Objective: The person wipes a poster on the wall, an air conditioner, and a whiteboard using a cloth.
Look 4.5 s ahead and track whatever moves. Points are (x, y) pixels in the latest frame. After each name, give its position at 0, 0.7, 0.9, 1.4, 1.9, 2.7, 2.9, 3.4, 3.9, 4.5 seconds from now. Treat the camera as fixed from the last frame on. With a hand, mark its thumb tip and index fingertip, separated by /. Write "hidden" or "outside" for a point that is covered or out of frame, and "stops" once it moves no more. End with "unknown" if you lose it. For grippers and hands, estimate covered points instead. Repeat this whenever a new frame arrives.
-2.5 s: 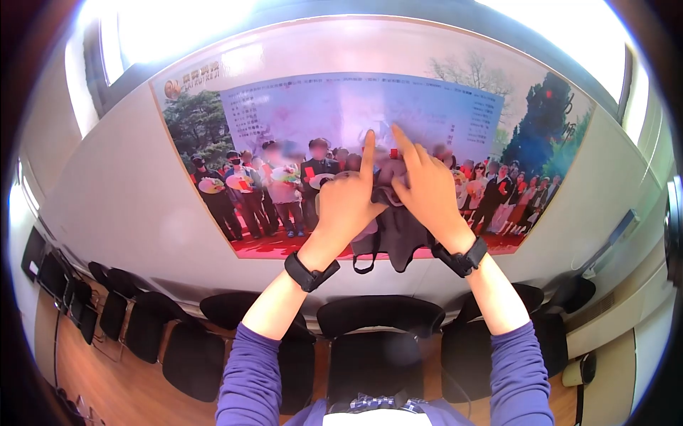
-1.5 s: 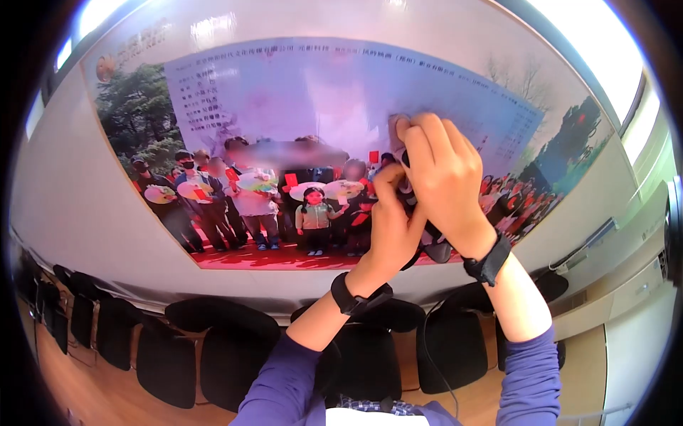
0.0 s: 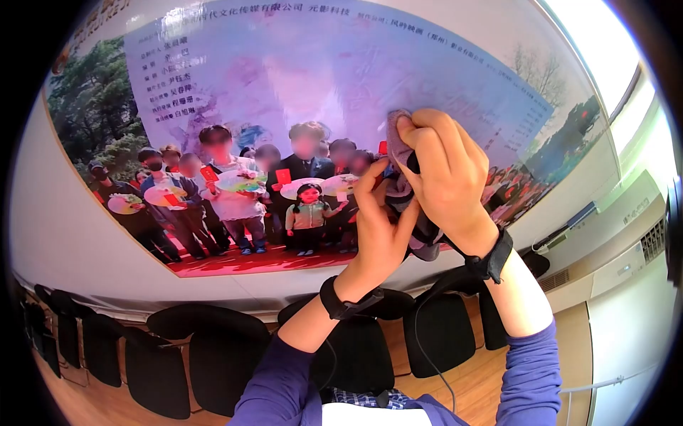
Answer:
purple and gray cloth: (403, 192) (389, 201) (362, 220) (451, 216) (435, 195) (376, 232) (345, 266) (369, 315) (365, 349) (344, 412)
left hand: (418, 202)/(382, 161) (401, 201)/(367, 166) (385, 212)/(345, 185) (442, 213)/(434, 172) (432, 183)/(412, 151) (358, 208)/(345, 188) (320, 242)/(312, 227) (348, 295)/(354, 269) (352, 333)/(361, 314) (340, 411)/(342, 402)
right hand: (403, 133)/(409, 129) (382, 146)/(392, 144) (358, 186)/(351, 166) (475, 174)/(482, 147) (430, 113)/(447, 115) (339, 164)/(349, 143) (305, 217)/(300, 193) (386, 284)/(387, 268) (378, 366)/(384, 342) (354, 403)/(351, 394)

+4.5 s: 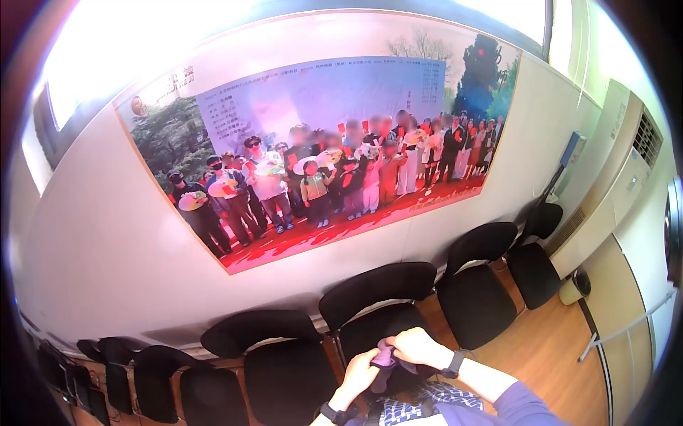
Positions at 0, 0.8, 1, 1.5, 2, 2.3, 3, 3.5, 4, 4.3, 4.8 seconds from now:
purple and gray cloth: (386, 362) (466, 394) (502, 415) (559, 407) (593, 398) (610, 348) (627, 326) (636, 282) (632, 234) (628, 199) (613, 192)
left hand: (381, 360)/(382, 353) (464, 397)/(460, 394) (507, 418)/(501, 414) (558, 402)/(569, 394) (593, 386)/(597, 379) (610, 338)/(611, 333) (630, 313)/(632, 308) (636, 279)/(638, 271) (629, 234)/(631, 224) (623, 201)/(626, 189) (609, 197)/(610, 186)
right hand: (393, 351)/(389, 344) (472, 385)/(471, 379) (517, 391)/(517, 388) (548, 424)/outside (596, 403)/(602, 392) (609, 358)/(610, 352) (627, 330)/(626, 326) (636, 296)/(635, 286) (637, 245)/(637, 237) (634, 213)/(635, 205) (614, 197)/(617, 188)

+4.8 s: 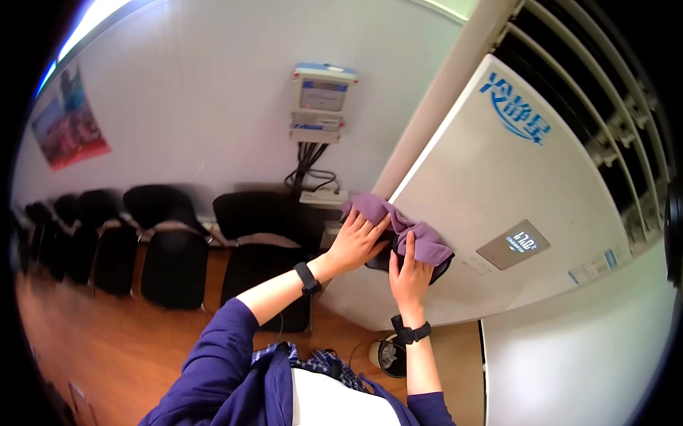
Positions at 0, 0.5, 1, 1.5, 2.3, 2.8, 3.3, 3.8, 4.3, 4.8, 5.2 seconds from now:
purple and gray cloth: (397, 231) (417, 208) (420, 232) (404, 224) (400, 193) (376, 220) (369, 230) (431, 213) (409, 219) (407, 218) (428, 182)
left hand: (386, 240)/(392, 210) (394, 213)/(404, 169) (391, 225)/(385, 185) (393, 223)/(386, 186) (402, 210)/(408, 174) (377, 223)/(389, 201) (373, 245)/(385, 222) (430, 222)/(450, 211) (438, 235)/(456, 227) (437, 234)/(457, 227) (445, 202)/(464, 187)
right hand: (397, 249)/(414, 226) (399, 224)/(412, 197) (420, 257)/(438, 235) (406, 241)/(407, 222) (380, 206)/(372, 179) (362, 227)/(363, 216) (361, 241)/(351, 222) (476, 250)/(493, 234) (624, 184)/(627, 178) (628, 187)/(628, 182) (461, 255)/(474, 236)

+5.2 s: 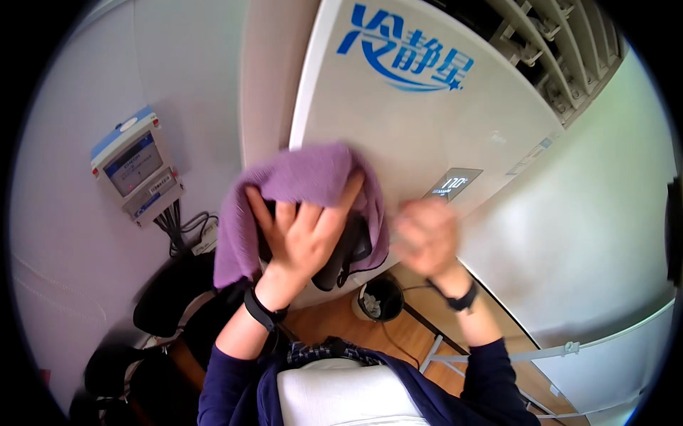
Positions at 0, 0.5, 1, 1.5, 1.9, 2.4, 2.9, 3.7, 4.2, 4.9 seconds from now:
purple and gray cloth: (304, 197) (284, 187) (281, 257) (306, 257) (391, 281) (454, 214) (411, 251) (354, 248) (306, 252) (293, 243)
left hand: (341, 205)/(354, 175) (307, 207)/(297, 160) (288, 258)/(262, 234) (326, 260)/(336, 241) (354, 291)/(365, 269) (438, 254)/(448, 236) (395, 267)/(410, 252) (327, 267)/(331, 262) (294, 260)/(297, 253) (286, 259)/(293, 250)
right hand: (391, 238)/(397, 216) (311, 265)/(306, 241) (315, 281)/(299, 267) (358, 280)/(354, 268) (445, 253)/(429, 259) (465, 216)/(472, 202) (417, 250)/(429, 235) (363, 270)/(361, 252) (299, 274)/(305, 254) (283, 257)/(278, 244)

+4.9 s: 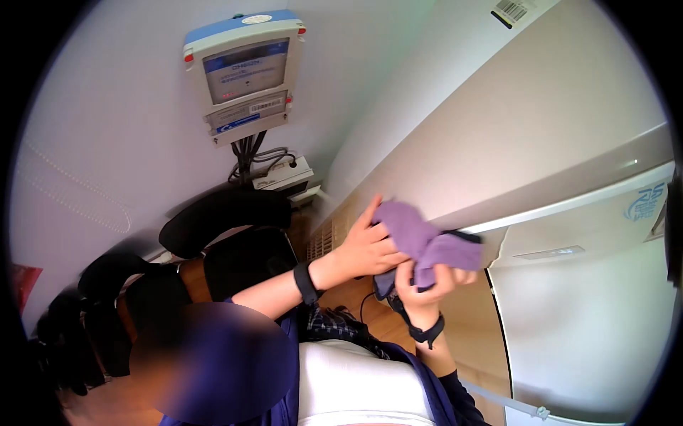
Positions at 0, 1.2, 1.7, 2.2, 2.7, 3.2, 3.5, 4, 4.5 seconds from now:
purple and gray cloth: (425, 245) (336, 243) (346, 226) (417, 222) (374, 255) (366, 253) (362, 253) (374, 259) (381, 301)
left hand: (399, 251)/(412, 246) (346, 259)/(356, 238) (363, 248)/(363, 213) (392, 245)/(390, 202) (368, 278)/(371, 247) (371, 267)/(377, 232) (364, 267)/(369, 234) (375, 269)/(381, 250) (390, 300)/(398, 287)
right hand: (411, 256)/(429, 250) (341, 269)/(324, 261) (334, 260)/(327, 248) (370, 308)/(375, 282) (347, 297)/(351, 281) (343, 293)/(349, 272) (341, 288)/(343, 273) (349, 283)/(359, 277) (387, 319)/(397, 300)

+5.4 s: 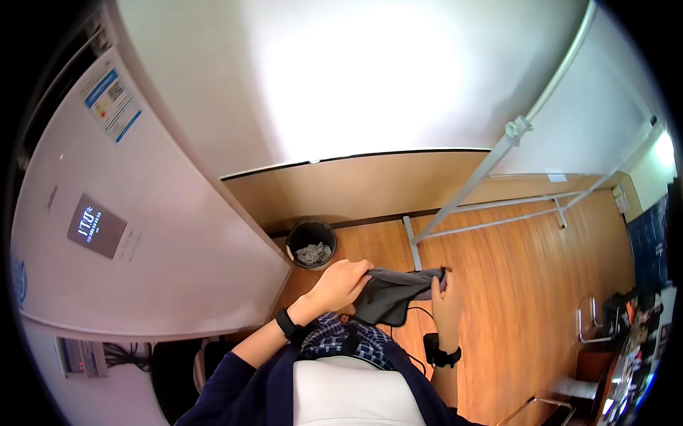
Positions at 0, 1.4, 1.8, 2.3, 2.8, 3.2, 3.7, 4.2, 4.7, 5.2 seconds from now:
purple and gray cloth: (393, 292) (524, 144) (524, 136) (522, 131) (523, 129) (525, 133) (521, 130) (515, 144) (502, 151) (509, 139)
left hand: (368, 277)/(369, 270) (516, 120)/(515, 114) (510, 114)/(511, 112) (507, 116)/(508, 112) (521, 112)/(519, 109) (520, 117)/(521, 113) (512, 131)/(512, 123) (500, 130)/(498, 125) (495, 141)/(495, 137) (507, 126)/(505, 120)
right hand: (435, 279)/(441, 288) (540, 162)/(538, 163) (535, 141)/(534, 138) (525, 137)/(526, 133) (519, 137)/(521, 131) (523, 136)/(526, 133) (520, 126)/(525, 125) (517, 150)/(522, 145) (504, 157)/(506, 152) (508, 145)/(511, 140)

